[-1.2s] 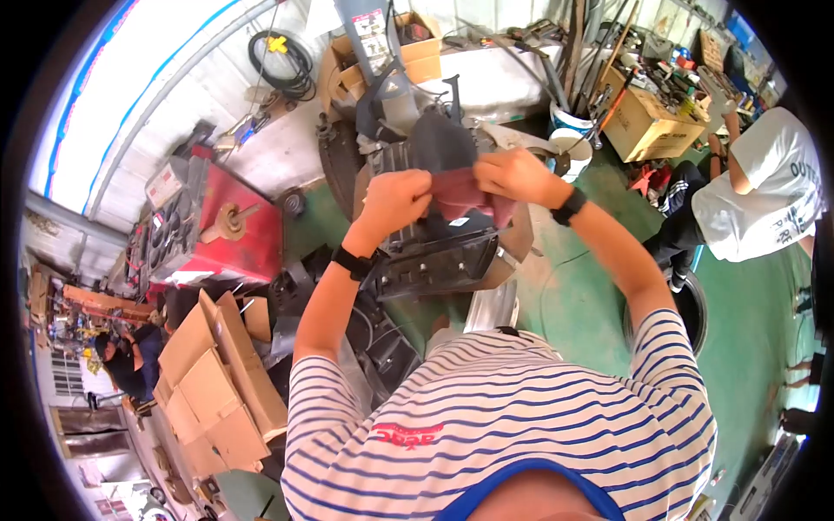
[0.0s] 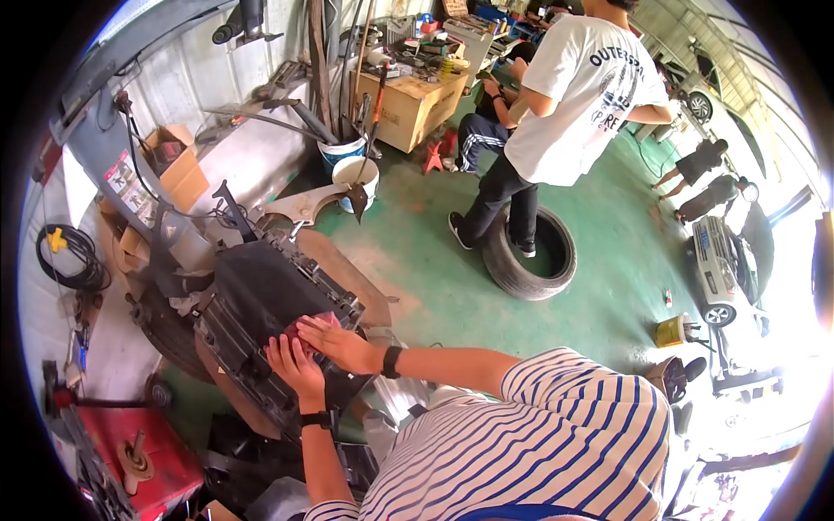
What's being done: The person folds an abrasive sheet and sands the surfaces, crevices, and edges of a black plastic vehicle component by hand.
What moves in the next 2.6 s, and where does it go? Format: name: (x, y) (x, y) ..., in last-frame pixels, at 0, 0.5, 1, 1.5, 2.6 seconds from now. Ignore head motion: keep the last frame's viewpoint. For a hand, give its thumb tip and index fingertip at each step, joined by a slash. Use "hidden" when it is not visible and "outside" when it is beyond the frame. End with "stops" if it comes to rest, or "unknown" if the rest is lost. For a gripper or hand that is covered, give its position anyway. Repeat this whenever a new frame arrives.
maroon abrasive sheet: (313, 330) (307, 344) (319, 361) (328, 368) (295, 358)
left hand: (308, 350)/(292, 336) (304, 365)/(306, 352) (320, 394)/(316, 372) (328, 404)/(326, 383) (278, 382)/(275, 365)
right hand: (324, 356)/(301, 330) (335, 365)/(311, 356) (350, 376)/(323, 371) (355, 382)/(334, 379) (324, 335)/(304, 335)

